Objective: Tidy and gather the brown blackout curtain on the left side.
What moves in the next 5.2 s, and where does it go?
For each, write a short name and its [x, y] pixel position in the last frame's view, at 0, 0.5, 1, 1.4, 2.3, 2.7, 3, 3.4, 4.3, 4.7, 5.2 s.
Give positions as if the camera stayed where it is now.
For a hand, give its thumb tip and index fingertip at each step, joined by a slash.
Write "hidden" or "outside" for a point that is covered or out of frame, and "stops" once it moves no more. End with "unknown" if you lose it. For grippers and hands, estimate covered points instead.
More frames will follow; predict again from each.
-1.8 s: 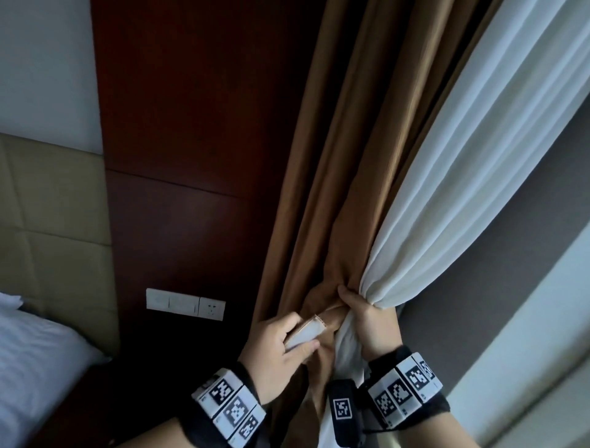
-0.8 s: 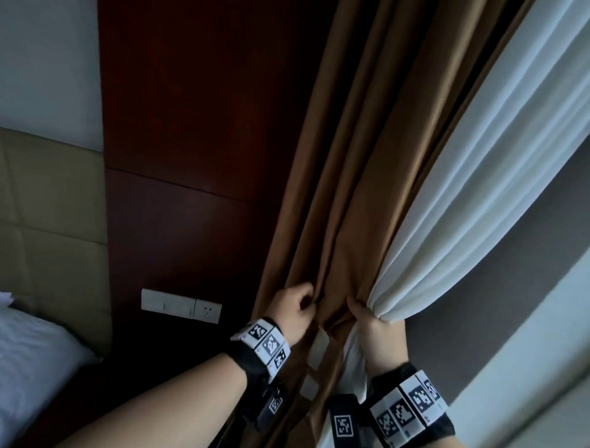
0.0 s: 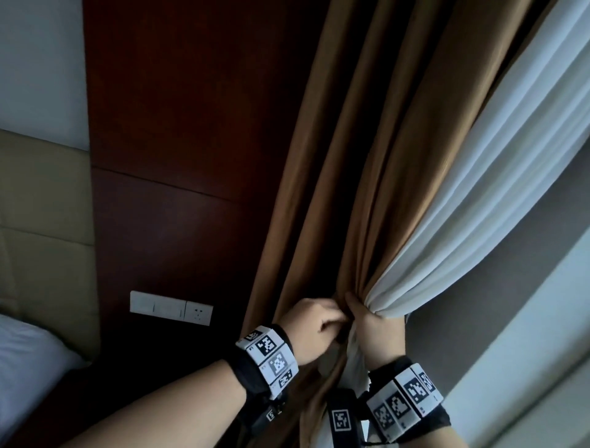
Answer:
brown blackout curtain: [364, 166] [372, 164] [372, 164] [374, 163] [379, 162] [378, 160] [382, 161] [372, 162] [372, 173] [358, 173] [349, 171]
white sheer curtain: [493, 180] [498, 178] [501, 180] [508, 179] [498, 178] [502, 174] [513, 177] [487, 172] [481, 173] [450, 170] [459, 166]
left hand: [337, 321]/[349, 323] [301, 271]/[291, 267] [302, 273]/[291, 264] [319, 293]/[312, 304] [342, 332]/[369, 309] [314, 267]/[299, 250] [334, 293]/[324, 298] [336, 325]/[355, 303] [314, 282]/[302, 290] [321, 291]/[318, 289] unknown
right hand: [346, 293]/[353, 287] [348, 296]/[356, 287] [351, 296]/[363, 283] [366, 295]/[377, 287] [353, 289]/[359, 282] [351, 295]/[361, 297] [367, 297]/[376, 298] [337, 282]/[358, 281] [351, 289]/[366, 291] [336, 293]/[340, 293] [324, 277]/[339, 271]

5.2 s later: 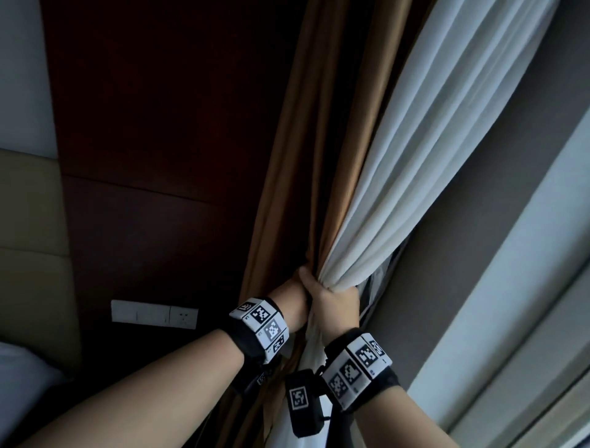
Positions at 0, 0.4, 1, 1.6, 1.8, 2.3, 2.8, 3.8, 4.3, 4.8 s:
brown blackout curtain: [318, 166] [335, 164] [334, 164] [324, 166] [321, 161] [321, 160] [326, 160] [319, 163] [322, 164] [328, 164]
white sheer curtain: [417, 157] [436, 154] [447, 157] [430, 155] [423, 151] [432, 148] [449, 151] [424, 156] [441, 158] [451, 167]
right hand: [300, 269]/[315, 263] [325, 269]/[334, 270] [321, 273]/[339, 267] [332, 278]/[335, 280] [328, 274]/[327, 283] [320, 276]/[328, 276] [328, 278]/[343, 274] [309, 275]/[315, 281] [325, 274]/[340, 274] [327, 283]/[337, 287]

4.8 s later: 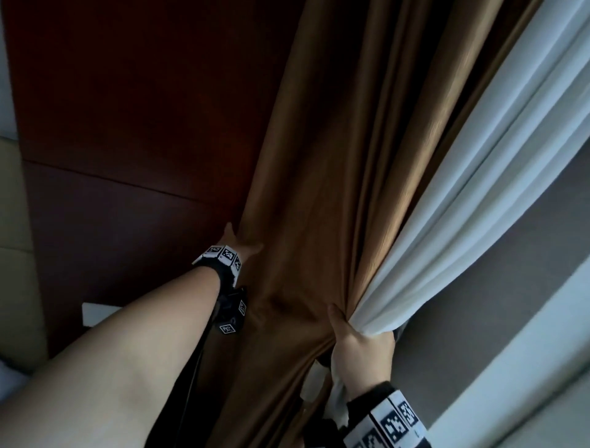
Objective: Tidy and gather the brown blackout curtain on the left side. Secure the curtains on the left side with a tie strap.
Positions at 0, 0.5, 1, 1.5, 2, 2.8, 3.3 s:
brown blackout curtain: [336, 166] [340, 174] [338, 172] [355, 175] [347, 189] [348, 193] [356, 174]
white sheer curtain: [489, 180] [466, 185] [433, 166] [454, 168] [448, 177] [453, 183] [457, 166]
left hand: [268, 244]/[232, 224] [267, 249]/[258, 259] [296, 323]/[305, 308] [301, 328]/[314, 319] [300, 365]/[298, 373] [314, 353]/[287, 298] [360, 314]/[339, 273]
right hand: [331, 307]/[342, 311] [330, 296]/[345, 293] [312, 293]/[311, 301] [321, 284]/[335, 278] [318, 289]/[332, 277] [316, 297]/[330, 273] [312, 298]/[304, 284]

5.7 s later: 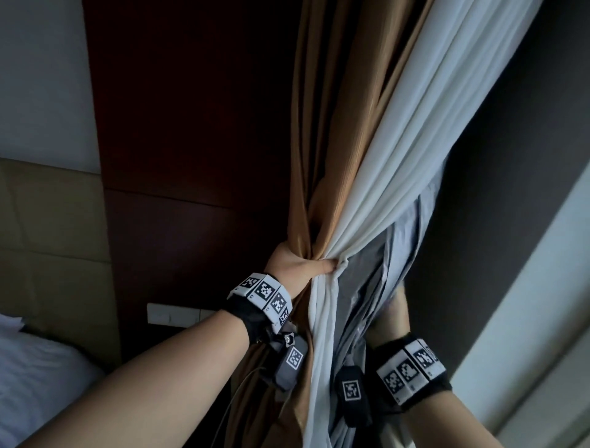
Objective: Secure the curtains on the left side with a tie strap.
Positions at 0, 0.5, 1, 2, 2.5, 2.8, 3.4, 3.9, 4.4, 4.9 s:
brown blackout curtain: [330, 166] [322, 174] [321, 179] [323, 178] [336, 179] [331, 183] [307, 178] [294, 173] [268, 165] [278, 165]
white sheer curtain: [410, 148] [399, 156] [389, 163] [395, 162] [401, 168] [395, 169] [369, 162] [356, 155] [332, 144] [348, 148]
brown fabric tie strap: [294, 410] [294, 410] [294, 410] [294, 410] [294, 410] [313, 402] [296, 370] [298, 386] [279, 340] [268, 352]
left hand: [347, 262]/[332, 254] [343, 270]/[333, 261] [355, 274]/[339, 251] [358, 281]/[339, 278] [357, 273]/[346, 257] [356, 266]/[344, 253] [329, 256]/[317, 242] [311, 250]/[303, 240] [287, 255]/[282, 243] [296, 270]/[295, 247]
right hand: [366, 267]/[348, 265] [302, 282]/[299, 264] [316, 265]/[308, 263] [319, 294]/[309, 274] [325, 332]/[356, 309] [314, 421]/[332, 425] [305, 370]/[301, 368] [345, 447]/[347, 442] [368, 294]/[370, 308] [292, 237]/[309, 258]

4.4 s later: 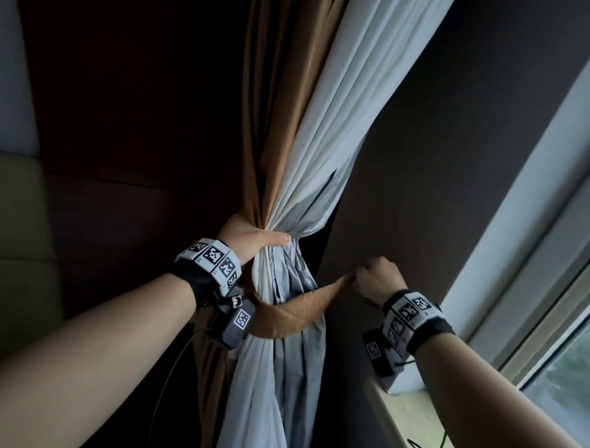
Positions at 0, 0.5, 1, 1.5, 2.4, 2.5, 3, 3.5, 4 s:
brown blackout curtain: [270, 152] [281, 153] [295, 146] [292, 150] [298, 158] [293, 159] [285, 158] [301, 159] [285, 156]
white sheer curtain: [334, 134] [349, 138] [363, 138] [356, 145] [359, 150] [355, 150] [345, 148] [362, 151] [345, 144]
brown fabric tie strap: [293, 316] [290, 326] [302, 319] [316, 312] [309, 305] [304, 303] [285, 297] [271, 254] [272, 277]
left hand: [293, 238]/[282, 227] [304, 251]/[296, 231] [320, 248]/[303, 222] [325, 247]/[308, 232] [325, 242]/[305, 233] [312, 235]/[293, 236] [261, 270]/[243, 273] [243, 277]/[234, 287] [263, 300]/[264, 274]
right hand: [357, 269]/[357, 281] [288, 221]/[300, 241] unknown

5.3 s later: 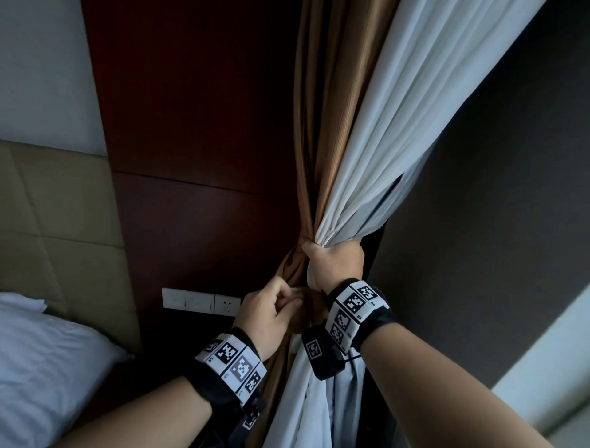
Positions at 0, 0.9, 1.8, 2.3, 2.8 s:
brown blackout curtain: [321, 157] [328, 153] [336, 157] [337, 154] [357, 137]
white sheer curtain: [395, 139] [405, 134] [434, 150] [438, 150] [462, 132]
brown fabric tie strap: [304, 312] [311, 309] [335, 311] [331, 314] [333, 308]
left hand: [298, 298]/[291, 301] [305, 300]/[298, 306] [334, 293]/[301, 242] [328, 255]/[320, 266] [315, 265]/[312, 282]
right hand: [308, 236]/[341, 229] [311, 238]/[346, 231] [388, 254]/[363, 256] [375, 265]/[364, 261] [377, 290]/[375, 289]

